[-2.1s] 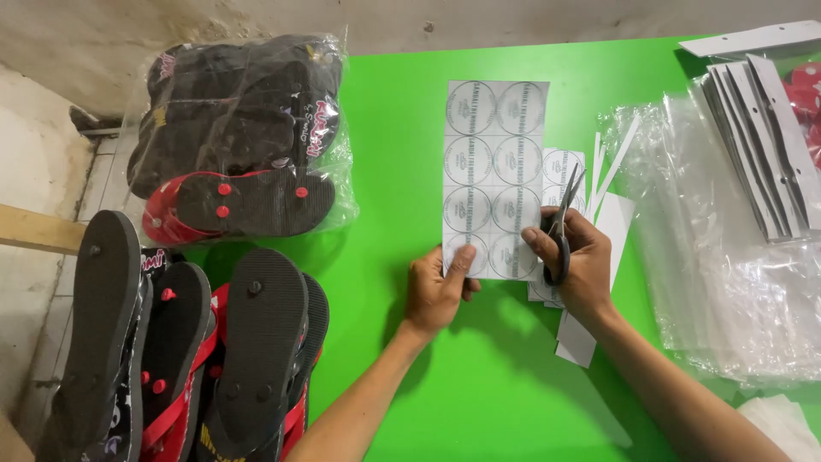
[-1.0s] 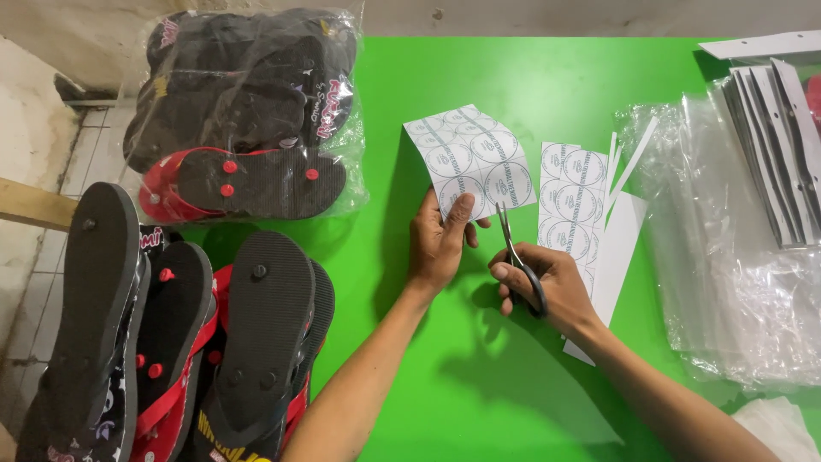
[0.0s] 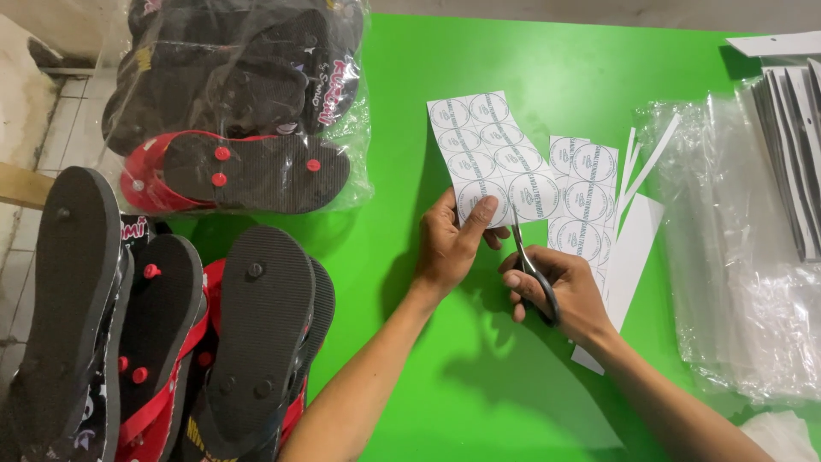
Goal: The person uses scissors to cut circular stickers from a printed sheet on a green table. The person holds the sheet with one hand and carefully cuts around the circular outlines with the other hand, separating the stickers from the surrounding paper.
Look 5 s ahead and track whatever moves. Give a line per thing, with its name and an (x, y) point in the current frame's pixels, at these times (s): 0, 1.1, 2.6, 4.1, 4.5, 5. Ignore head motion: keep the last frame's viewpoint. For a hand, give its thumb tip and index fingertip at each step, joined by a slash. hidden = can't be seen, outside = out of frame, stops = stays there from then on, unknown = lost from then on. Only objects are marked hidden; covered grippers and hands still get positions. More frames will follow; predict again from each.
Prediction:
left hand: (495, 199)/(491, 214) (506, 208)/(509, 241) stops

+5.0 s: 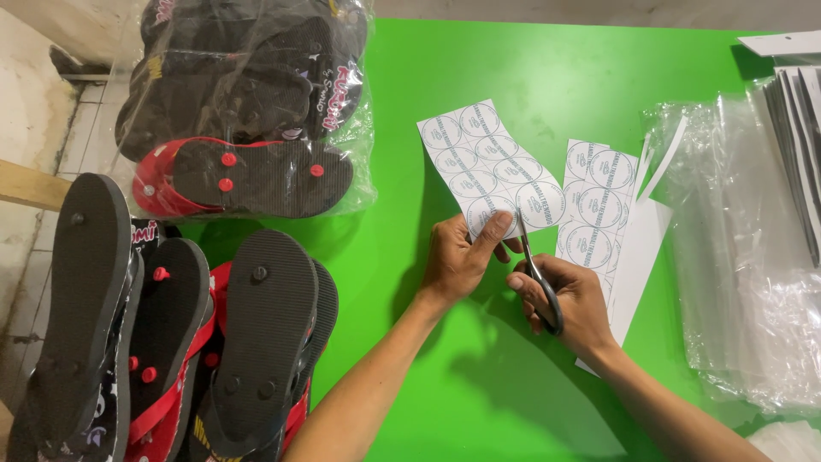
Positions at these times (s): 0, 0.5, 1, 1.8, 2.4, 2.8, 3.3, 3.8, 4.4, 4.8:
printed sheet of circular stickers: (488, 167) (489, 167) (491, 167) (500, 170) (503, 172) (494, 179) (491, 180) (491, 183) (492, 183) (497, 187)
left hand: (513, 215)/(514, 243) (512, 214)/(514, 244) (512, 215)/(513, 246) (516, 220)/(515, 250) (517, 221)/(511, 257) (484, 206)/(483, 229) (491, 205)/(485, 235) (495, 205)/(490, 236) (497, 203)/(492, 234) (498, 210)/(490, 242)

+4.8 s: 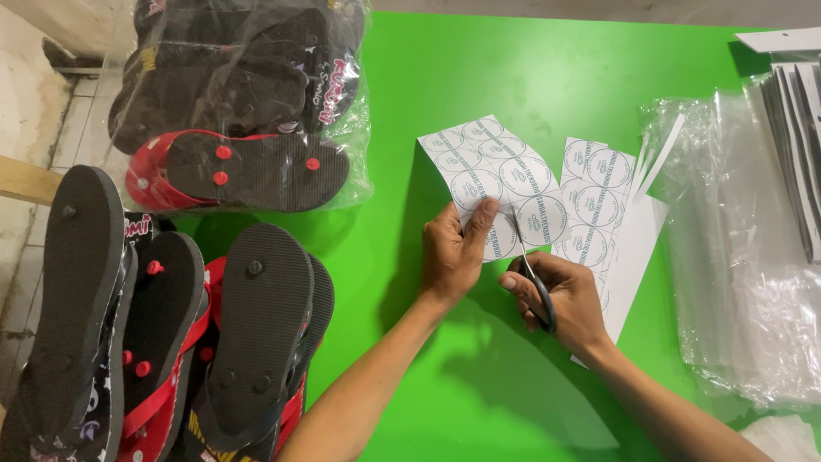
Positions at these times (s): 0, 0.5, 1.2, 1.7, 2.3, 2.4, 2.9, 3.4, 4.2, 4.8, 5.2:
printed sheet of circular stickers: (494, 181) (495, 180) (497, 181) (498, 180) (502, 184) (502, 184) (503, 183) (508, 186) (512, 187) (512, 187) (517, 192)
left hand: (496, 204)/(487, 236) (496, 203)/(488, 237) (497, 207)/(490, 242) (497, 208)/(491, 240) (502, 212)/(494, 245) (503, 211)/(493, 243) (504, 211)/(494, 243) (508, 216)/(498, 247) (508, 221)/(496, 253) (508, 218)/(496, 254) (517, 221)/(498, 257)

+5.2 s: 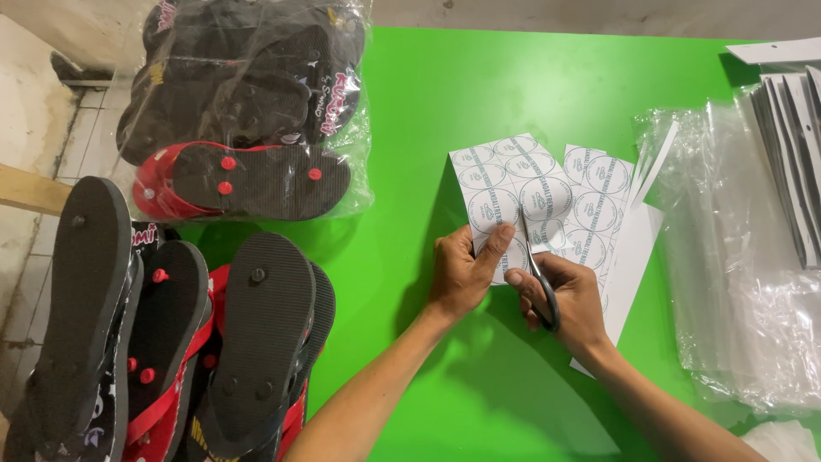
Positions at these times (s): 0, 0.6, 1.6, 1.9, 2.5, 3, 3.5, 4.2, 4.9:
printed sheet of circular stickers: (514, 200) (513, 199) (496, 207) (490, 195) (492, 198) (493, 197) (501, 204) (501, 205) (507, 210)
left hand: (514, 228)/(497, 264) (515, 229)/(497, 265) (484, 205)/(481, 236) (492, 202)/(481, 237) (493, 201)/(482, 236) (496, 201)/(485, 236) (497, 215)/(485, 246) (498, 214)/(486, 247) (506, 222)/(491, 255)
right hand: (511, 276)/(516, 278) (512, 274)/(516, 280) (499, 288)/(505, 287) (501, 287)/(507, 288) (502, 288)/(506, 288) (500, 288)/(508, 290) (505, 284)/(510, 282) stops

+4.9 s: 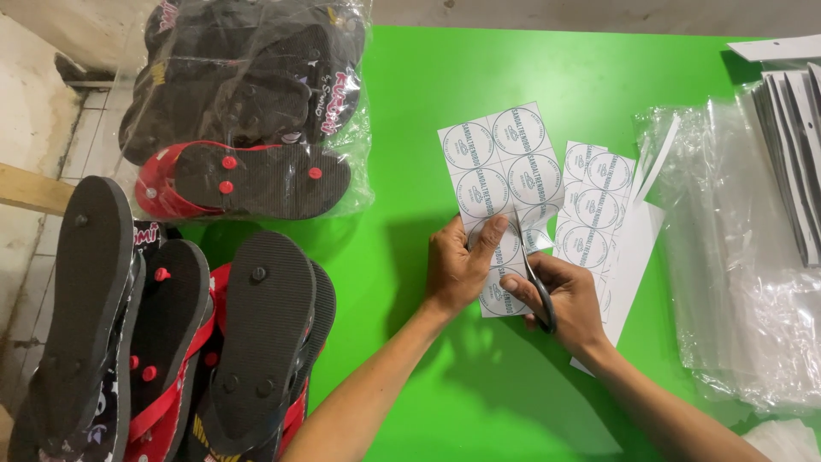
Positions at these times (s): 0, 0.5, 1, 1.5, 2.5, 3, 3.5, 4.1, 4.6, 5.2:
printed sheet of circular stickers: (507, 208) (507, 207) (506, 205) (515, 212) (503, 216) (509, 221) (508, 222) (515, 227) (514, 225) (519, 231)
left hand: (506, 220)/(491, 253) (506, 219)/(491, 253) (502, 222)/(488, 255) (511, 226)/(498, 257) (486, 210)/(477, 242) (494, 215)/(488, 247) (495, 215)/(490, 245) (503, 222)/(495, 251) (503, 220)/(494, 252) (506, 225)/(495, 260)

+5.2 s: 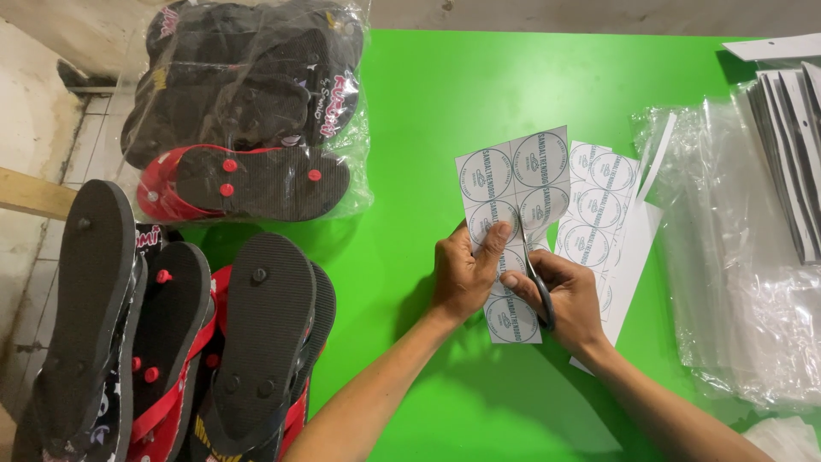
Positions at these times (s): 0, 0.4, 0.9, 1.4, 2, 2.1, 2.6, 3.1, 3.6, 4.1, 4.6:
printed sheet of circular stickers: (517, 231) (518, 231) (508, 236) (503, 242) (503, 242) (503, 243) (505, 249) stops
left hand: (504, 225)/(494, 259) (506, 224)/(494, 260) (488, 215)/(485, 245) (493, 201)/(490, 230) (493, 206)/(491, 228) (492, 205)/(491, 226) (498, 211)/(496, 235) (501, 209)/(494, 235) (503, 214)/(498, 242) (504, 212)/(501, 238) (507, 221)/(499, 251)
right hand: (507, 278)/(515, 278) (507, 278)/(515, 279) (500, 282)/(511, 285) (493, 287)/(503, 288) (497, 286)/(507, 289) (498, 286)/(508, 288) (501, 282)/(509, 283) stops

